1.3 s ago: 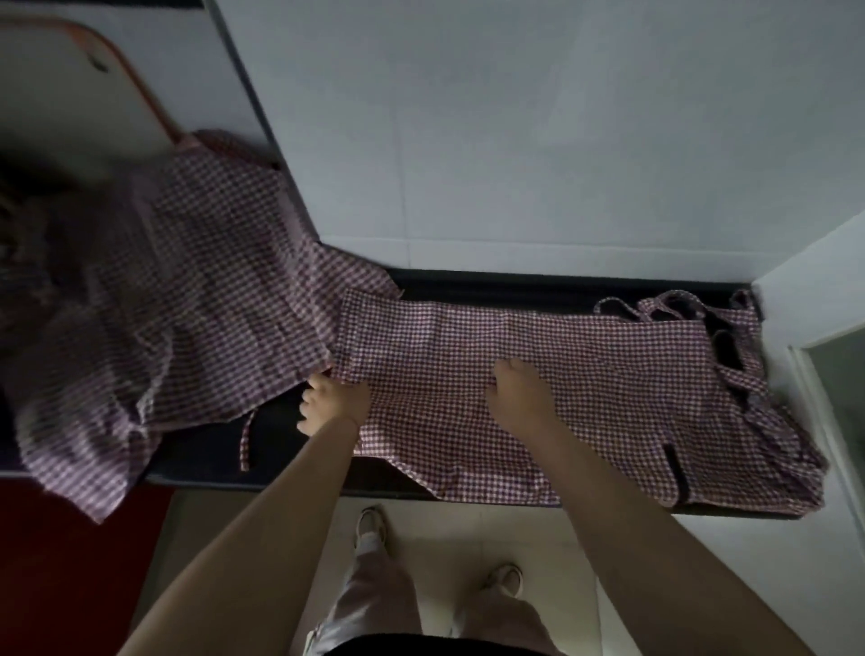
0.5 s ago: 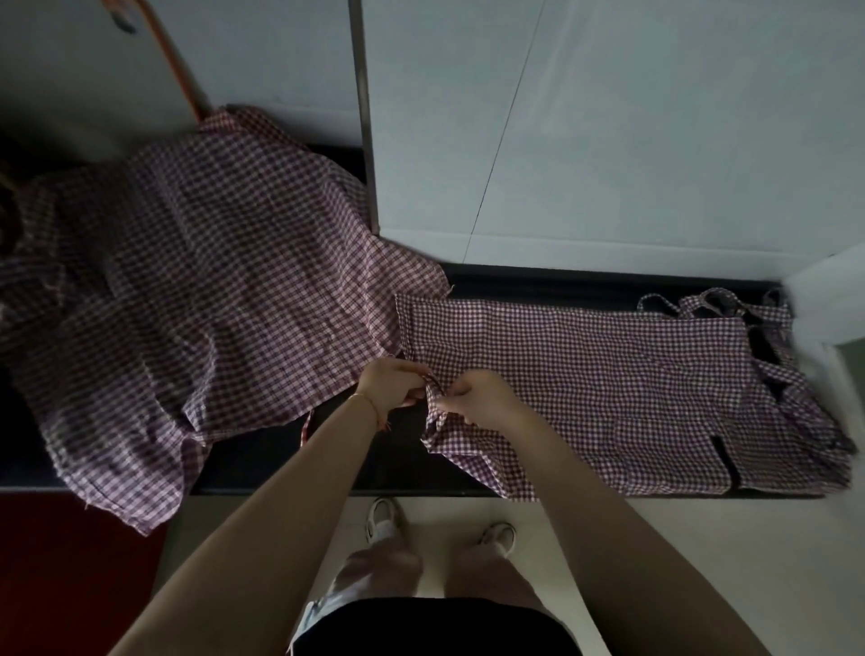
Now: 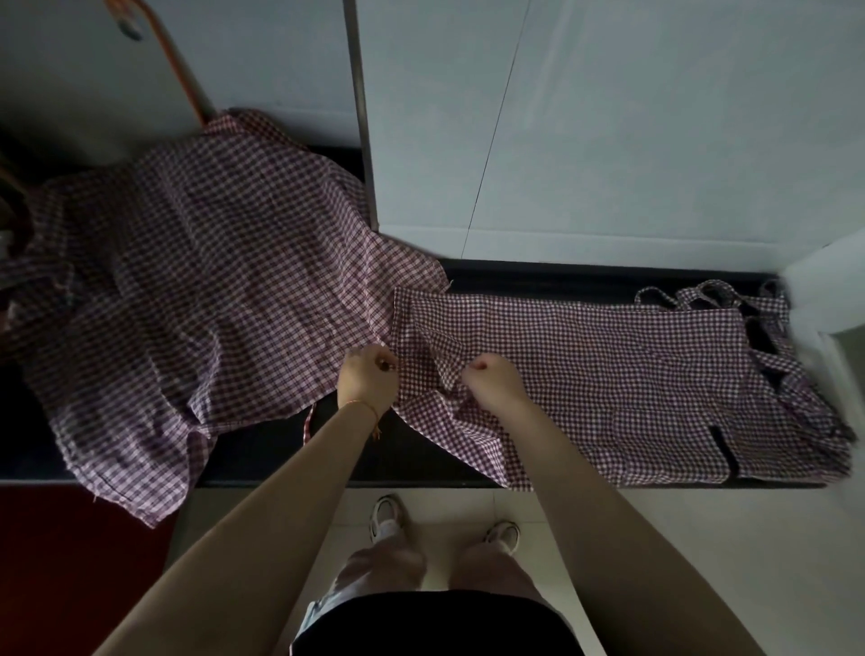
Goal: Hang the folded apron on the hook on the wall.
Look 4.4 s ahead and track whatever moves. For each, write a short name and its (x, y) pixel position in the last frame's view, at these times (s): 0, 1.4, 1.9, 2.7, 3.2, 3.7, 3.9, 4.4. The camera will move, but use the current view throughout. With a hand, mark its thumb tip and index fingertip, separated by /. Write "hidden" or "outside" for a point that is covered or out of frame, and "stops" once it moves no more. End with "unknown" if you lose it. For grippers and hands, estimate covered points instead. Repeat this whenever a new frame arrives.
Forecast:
red gingham apron with daisy: (624, 387) (600, 379) (621, 374) (614, 370) (612, 377) (616, 372) (624, 374) (611, 381)
left hand: (391, 369)/(397, 361) (411, 345)/(393, 339) (428, 317)/(421, 309) (432, 317)/(434, 296) (430, 313)/(432, 295) (422, 307)/(421, 308) (402, 308)/(397, 319) (411, 305)/(402, 324)
right hand: (466, 373)/(466, 381) (485, 333)/(488, 306) (528, 320)/(529, 321) (521, 317)/(522, 306) (516, 319)/(514, 308) (493, 316)/(491, 322) (491, 317)/(489, 320) (420, 302)/(416, 293)

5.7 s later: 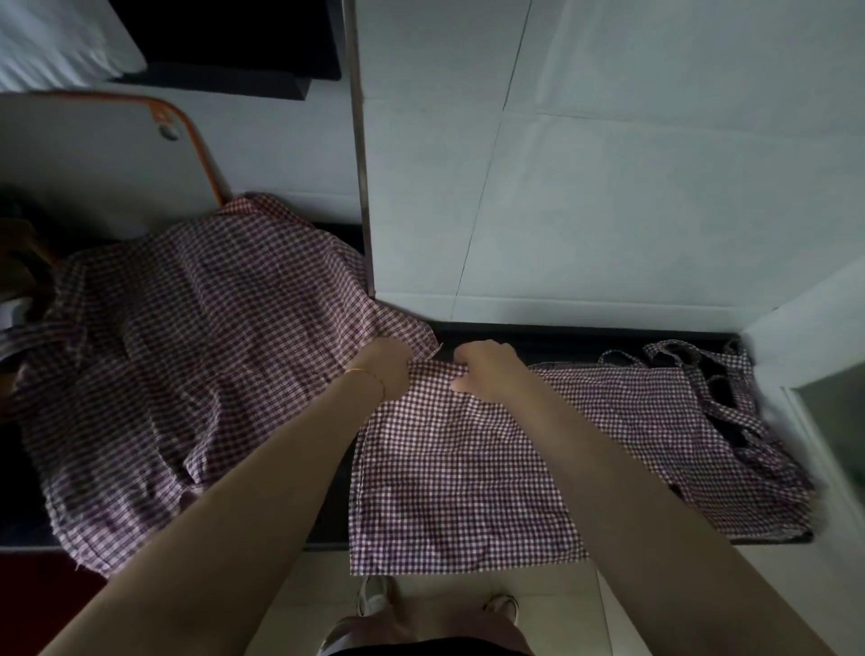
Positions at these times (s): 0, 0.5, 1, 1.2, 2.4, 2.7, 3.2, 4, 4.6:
red gingham apron with daisy: (601, 430) (605, 432) (591, 427) (587, 425) (572, 431) (569, 431) (573, 424) (565, 430) (574, 421)
left hand: (402, 364)/(404, 367) (406, 369)/(403, 375) (394, 368)/(398, 370) (391, 370)/(394, 371) (386, 365)/(382, 371) (378, 366)/(380, 373) (363, 364)/(366, 372) (392, 364)/(394, 370) (414, 360)/(405, 375)
right hand: (454, 375)/(456, 372) (466, 382)/(475, 393) (449, 370)/(452, 379) (443, 373)/(447, 381) (390, 362)/(384, 362) (390, 369)/(392, 369) (441, 365)/(443, 374) (436, 367)/(432, 361) (451, 368)/(450, 368)

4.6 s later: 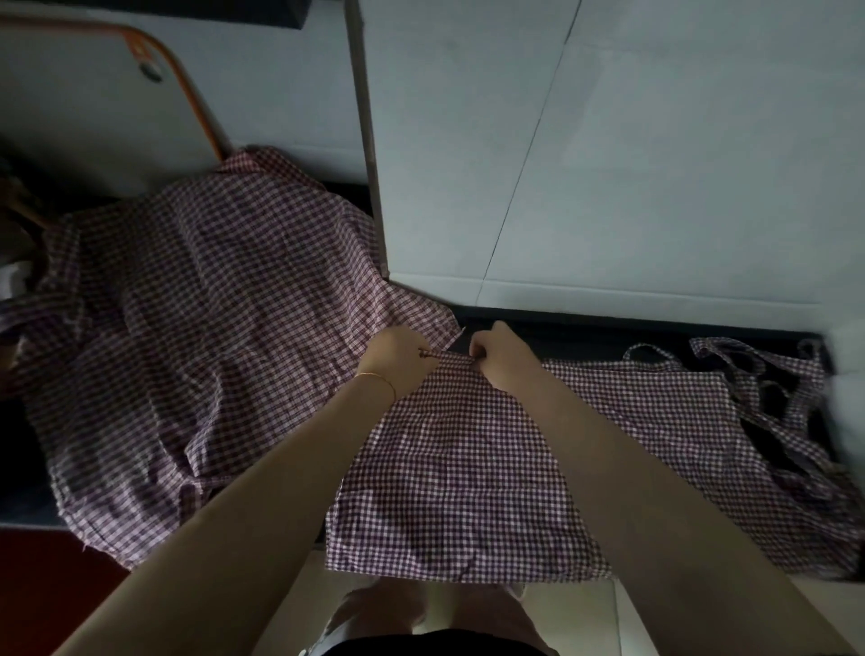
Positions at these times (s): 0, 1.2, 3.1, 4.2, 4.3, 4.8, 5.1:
red gingham apron with daisy: (615, 440) (625, 443) (643, 481) (537, 440) (537, 445) (562, 442) (496, 430)
left hand: (432, 355)/(421, 371) (572, 144)/(542, 178) (434, 320)/(414, 307) (487, 413)/(486, 373) (533, 421)/(529, 395) (648, 428)/(642, 427) (551, 427)/(536, 425)
right hand: (475, 360)/(473, 361) (701, 338)/(710, 347) (804, 333)/(801, 325) (717, 417)/(739, 404) (719, 425)/(745, 425) (676, 440)/(671, 455) (675, 425)/(672, 428)

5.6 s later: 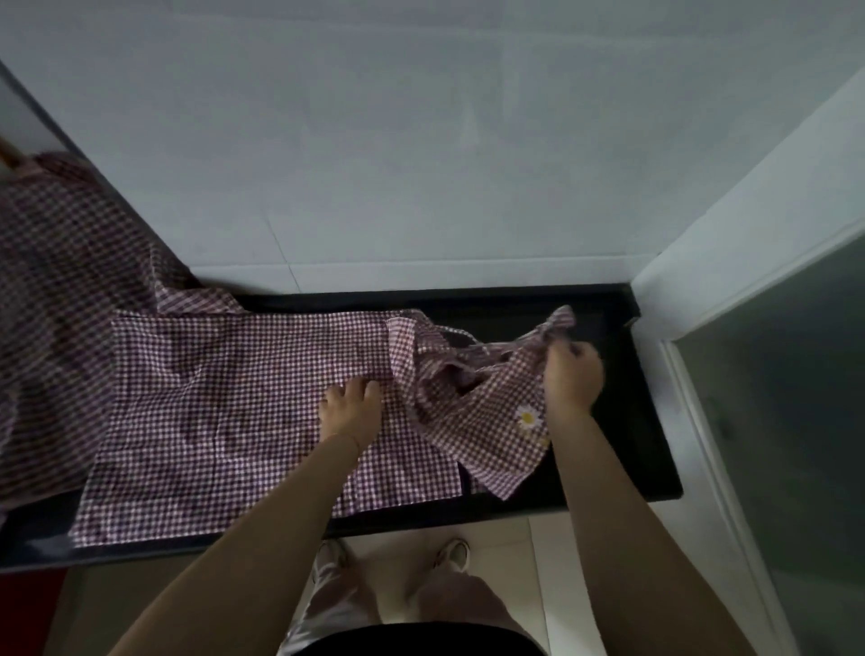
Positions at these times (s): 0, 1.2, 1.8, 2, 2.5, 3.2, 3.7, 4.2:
red gingham apron with daisy: (338, 406) (361, 416) (372, 422) (370, 423) (368, 423) (432, 412) (412, 409) (396, 410)
left hand: (366, 400)/(367, 387) (465, 429)/(443, 362) (471, 427)/(436, 354) (471, 431)/(441, 350) (470, 430)/(442, 344) (425, 382)/(402, 349) (326, 338)/(331, 313) (360, 331)/(362, 321)
right hand: (556, 345)/(552, 352) (569, 405)/(572, 404) (505, 361)/(511, 349) (468, 355)/(482, 324) (522, 319)/(523, 305) (539, 328)/(540, 316) (411, 335)/(412, 314) (363, 332)/(368, 327)

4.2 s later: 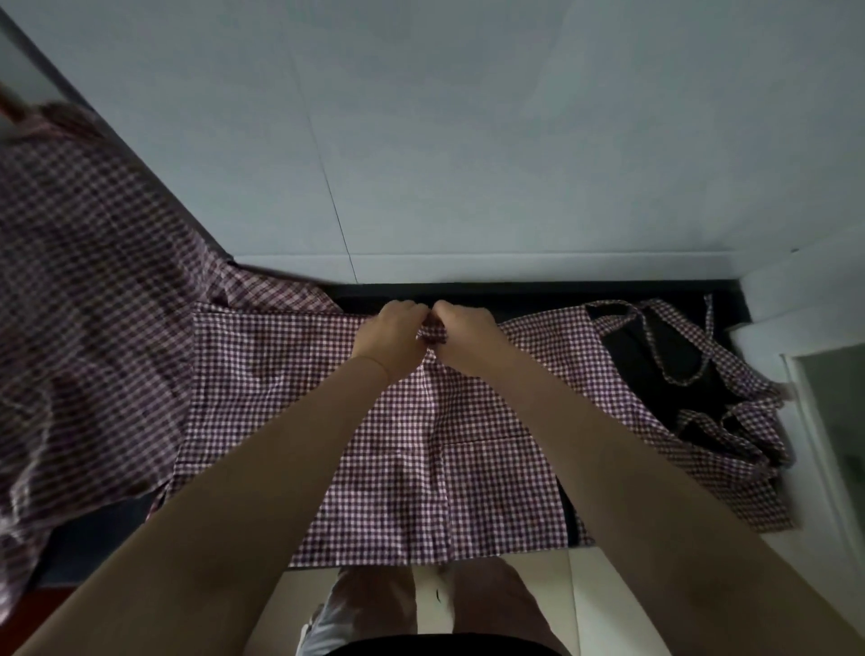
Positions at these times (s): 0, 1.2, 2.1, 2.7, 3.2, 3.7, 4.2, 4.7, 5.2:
red gingham apron with daisy: (466, 426) (487, 393) (466, 430) (469, 432) (475, 431) (469, 421) (471, 434) stops
left hand: (423, 333)/(425, 319) (339, 428)/(337, 382) (354, 476)/(325, 405) (352, 493)/(368, 505) (306, 478)/(313, 483) (253, 429)/(261, 434) (253, 469)/(254, 470) (246, 492)/(241, 483) (349, 435)/(338, 417)
right hand: (429, 335)/(435, 329) (530, 401)/(532, 399) (420, 475)/(444, 407) (447, 498)/(446, 503) (469, 473)/(463, 481) (485, 435)/(480, 436) (477, 476)/(484, 474) (477, 470)/(488, 467) (505, 466)/(510, 459)

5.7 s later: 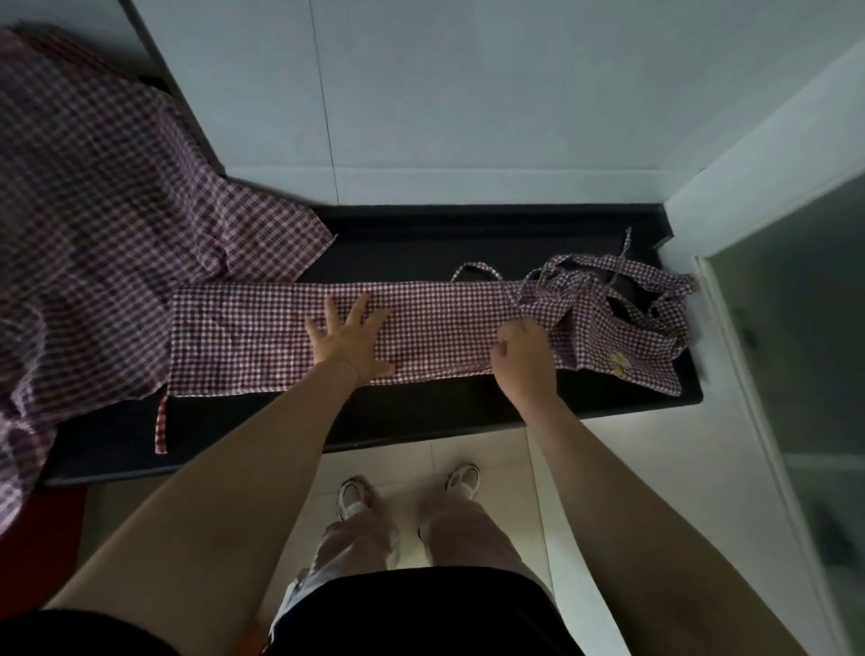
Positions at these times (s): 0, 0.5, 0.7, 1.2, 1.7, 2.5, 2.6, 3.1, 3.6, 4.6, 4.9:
red gingham apron with daisy: (439, 331) (410, 332) (420, 329) (436, 331) (440, 331) (435, 331) (431, 330) (434, 332) (442, 331) (433, 332) (431, 333)
left hand: (393, 367)/(384, 305) (484, 349)/(446, 307) (493, 351)/(449, 302) (518, 358)/(457, 301) (513, 344)/(458, 303) (457, 360)/(415, 302) (457, 360)/(423, 298) (509, 356)/(467, 303) (519, 366)/(472, 300) (505, 363)/(473, 304) (495, 372)/(472, 306)
right hand: (502, 339)/(501, 342) (579, 342)/(598, 330) (611, 339)/(632, 319) (513, 331)/(528, 294) (542, 305)/(541, 294) (528, 241)/(516, 243) (551, 231)/(541, 231) (678, 235)/(655, 238) (579, 314)/(585, 329) (518, 315)/(527, 316) (540, 292)/(535, 294)

